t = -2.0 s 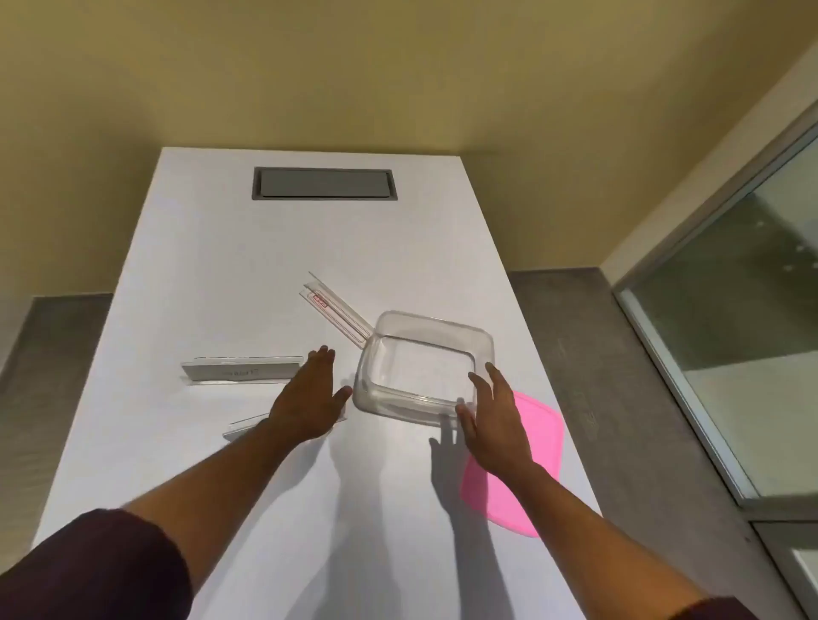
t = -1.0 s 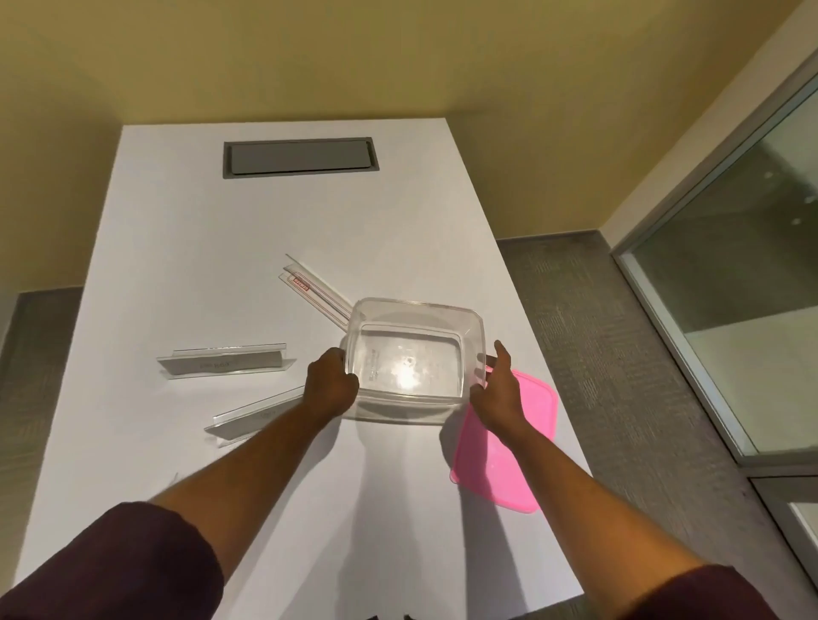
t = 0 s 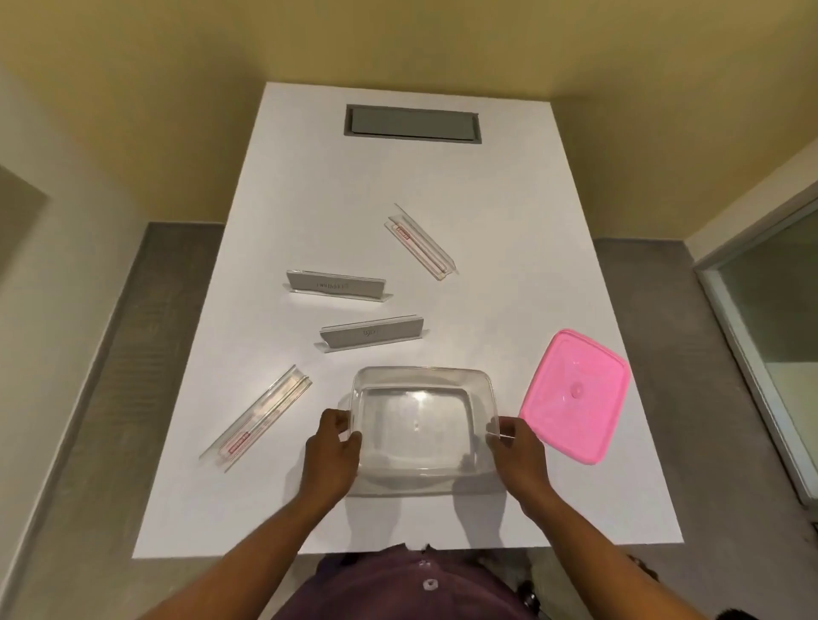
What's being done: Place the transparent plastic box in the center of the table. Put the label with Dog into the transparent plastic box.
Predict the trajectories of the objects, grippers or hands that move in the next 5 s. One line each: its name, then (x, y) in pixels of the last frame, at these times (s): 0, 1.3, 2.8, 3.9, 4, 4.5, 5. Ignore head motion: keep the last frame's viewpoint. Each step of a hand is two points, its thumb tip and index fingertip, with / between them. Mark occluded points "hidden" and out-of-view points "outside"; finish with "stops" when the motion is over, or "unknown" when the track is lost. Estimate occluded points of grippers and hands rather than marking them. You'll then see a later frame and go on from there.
transparent plastic box: (423, 422) (416, 442) stops
DOG label in clear holder: (372, 334) (367, 333) (410, 275) (412, 324) (410, 331) (411, 420) (410, 424)
left hand: (354, 433)/(350, 419) (319, 342)/(319, 339) (399, 292)/(386, 288) (381, 326)/(389, 305) (376, 335)/(379, 316) (369, 423)/(369, 404) (359, 426)/(365, 420)
right hand: (492, 434)/(493, 424) (423, 336)/(428, 340) (436, 322)/(430, 323) (451, 334)/(447, 300) (452, 340)/(449, 311) (454, 427)/(454, 392) (458, 431)/(456, 420)

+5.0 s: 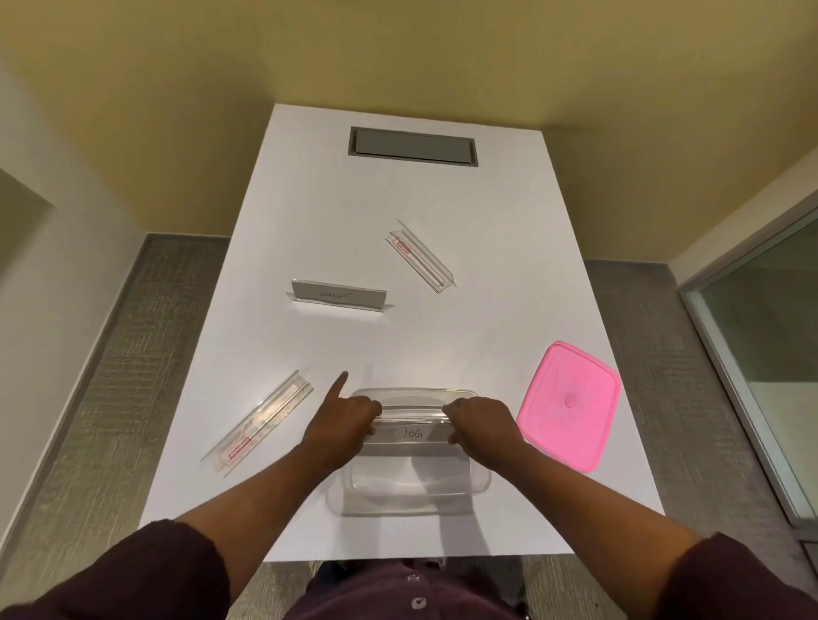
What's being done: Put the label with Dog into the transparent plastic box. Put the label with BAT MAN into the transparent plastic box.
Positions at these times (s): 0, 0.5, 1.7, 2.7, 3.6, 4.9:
BAT MAN label in clear holder: (421, 257) (421, 257) (421, 257) (421, 257) (424, 250) (387, 282)
left hand: (362, 429)/(368, 423) (348, 425)/(363, 428) (347, 436)/(370, 418) (368, 282)/(365, 279) (416, 243)/(406, 246) (394, 268)/(398, 276)
right hand: (459, 435)/(457, 425) (481, 454)/(464, 441) (478, 464)/(461, 438) (452, 295)/(453, 296) (440, 277)/(445, 276) (413, 269)/(407, 228)

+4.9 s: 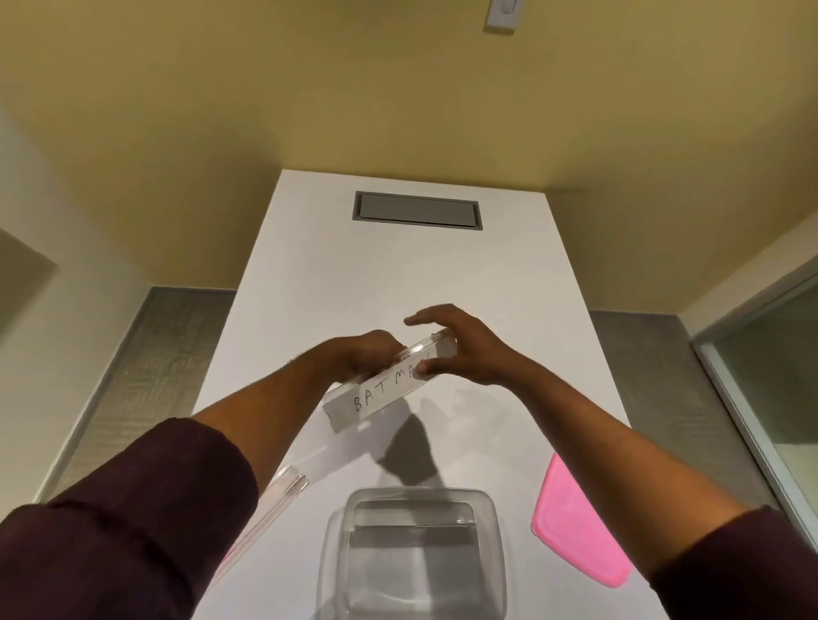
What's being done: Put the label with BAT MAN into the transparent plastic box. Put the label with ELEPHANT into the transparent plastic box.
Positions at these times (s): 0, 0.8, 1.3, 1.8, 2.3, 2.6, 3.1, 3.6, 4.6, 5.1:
BAT MAN label in clear holder: (389, 384) (409, 442) (418, 547) (415, 576) (419, 587) (421, 590) (419, 591) (410, 595) stops
ELEPHANT label in clear holder: (339, 373) (339, 373) (339, 373) (339, 373) (339, 373) (339, 373) (339, 373) (339, 373) (344, 374) (375, 369)
left hand: (397, 363)/(401, 369) (370, 459)/(370, 425) (376, 562)/(379, 523) (374, 582)/(384, 544) (354, 568)/(367, 576) (352, 574)/(368, 575) (386, 585)/(388, 562) (342, 442)/(344, 446) (286, 367)/(295, 361) (320, 330)/(315, 321)
right hand: (417, 368)/(410, 321) (451, 447)/(455, 421) (461, 547)/(457, 511) (460, 575)/(459, 546) (468, 581)/(471, 571) (471, 583)/(471, 572) (445, 586)/(450, 547) (428, 451)/(426, 445) (387, 372)/(382, 377) (428, 399)/(420, 403)

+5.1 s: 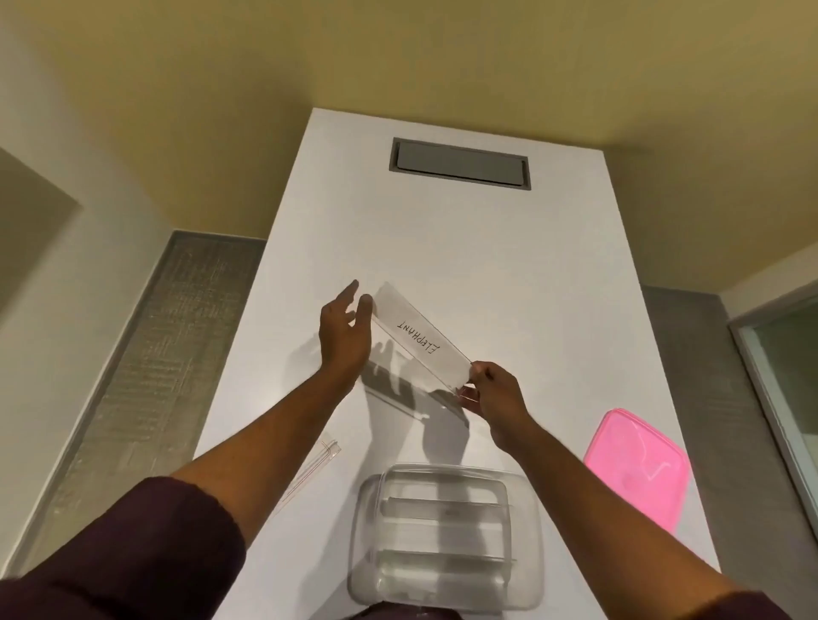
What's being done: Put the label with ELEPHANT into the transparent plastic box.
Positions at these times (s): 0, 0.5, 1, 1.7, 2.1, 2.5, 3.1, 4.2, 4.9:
ELEPHANT label in clear holder: (419, 339) (431, 343) (454, 408) (466, 476) (458, 494) (454, 488) (448, 485) (442, 486) (443, 477)
left hand: (366, 295)/(359, 284) (446, 362)/(435, 344) (455, 444)/(464, 408) (454, 521)/(461, 477) (417, 533)/(423, 496) (409, 520)/(418, 487) (397, 502)/(407, 491) (385, 511)/(407, 493) (289, 494)/(282, 477)
right hand: (475, 376)/(467, 380) (453, 430)/(443, 427) (503, 440)/(506, 396) (510, 527)/(500, 481) (520, 542)/(512, 498) (513, 534)/(504, 493) (503, 524)/(496, 502) (504, 521)/(494, 502) (410, 479)/(414, 465)

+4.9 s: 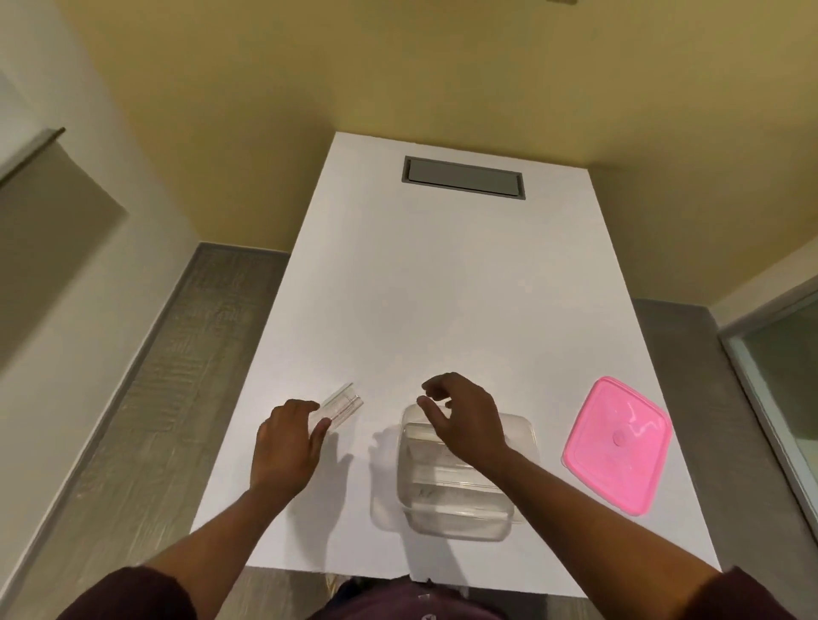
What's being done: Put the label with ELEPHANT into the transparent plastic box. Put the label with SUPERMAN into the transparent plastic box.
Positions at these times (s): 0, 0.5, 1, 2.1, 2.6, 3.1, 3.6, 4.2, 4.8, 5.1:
SUPERMAN label in clear holder: (322, 418) (302, 429) (297, 419) (380, 329) (400, 340) (432, 387) (463, 419) (466, 470) (458, 490) (457, 490)
left hand: (321, 419)/(314, 410) (251, 445)/(252, 465) (268, 459)/(262, 452) (399, 331)/(384, 329) (398, 349)/(385, 310) (426, 389)/(442, 360) (428, 416)/(429, 393) (432, 466)/(438, 440) (416, 480)/(422, 469) (419, 477)/(423, 465)
right hand: (423, 399)/(426, 390) (336, 392)/(352, 376) (349, 383)/(346, 390) (403, 383)/(413, 351) (450, 365)/(442, 348) (470, 385)/(458, 351) (494, 426)/(492, 396) (500, 479)/(494, 446) (490, 501)/(486, 474) (488, 500)/(485, 472)

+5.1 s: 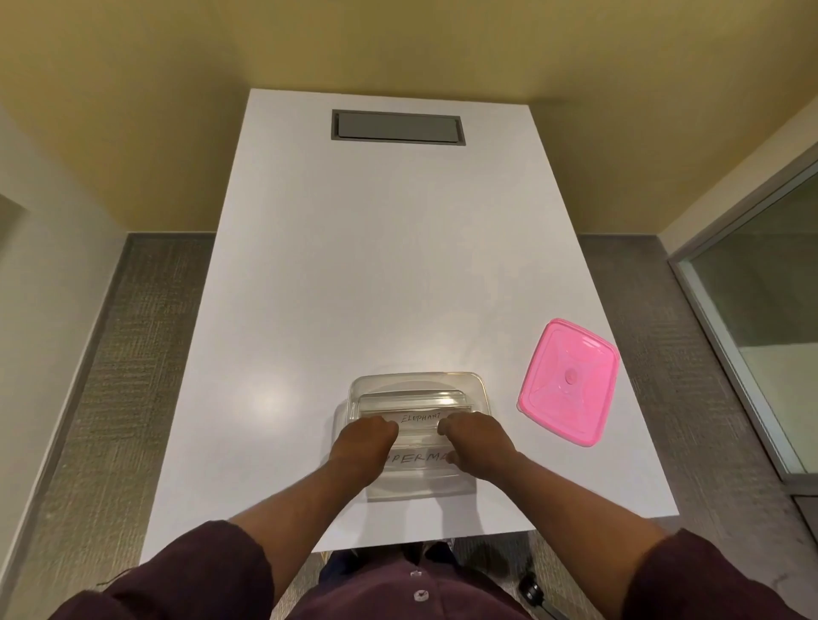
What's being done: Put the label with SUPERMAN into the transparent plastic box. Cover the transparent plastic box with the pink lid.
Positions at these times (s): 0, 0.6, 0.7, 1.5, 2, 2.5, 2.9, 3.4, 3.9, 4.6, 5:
pink lid: (569, 380) (569, 380) (569, 380) (569, 380) (569, 380) (569, 380) (574, 378) (566, 363) (508, 318) (436, 354) (432, 349)
left hand: (377, 447)/(380, 435) (377, 446)/(380, 435) (376, 445)/(379, 436) (398, 442)/(388, 428) (472, 370)/(468, 372) (547, 370)/(536, 358) (551, 380)/(541, 378) (539, 355)/(541, 349) (470, 324)/(456, 309) (388, 334)/(396, 333) (364, 358)/(361, 331)
right hand: (449, 457)/(445, 430) (449, 455)/(446, 430) (450, 456)/(447, 434) (444, 454)/(441, 423) (508, 371)/(507, 369) (575, 385)/(589, 374) (584, 400)/(604, 387) (591, 378)/(615, 358) (540, 329)/(543, 315) (475, 389)/(451, 363) (470, 388)/(492, 341)

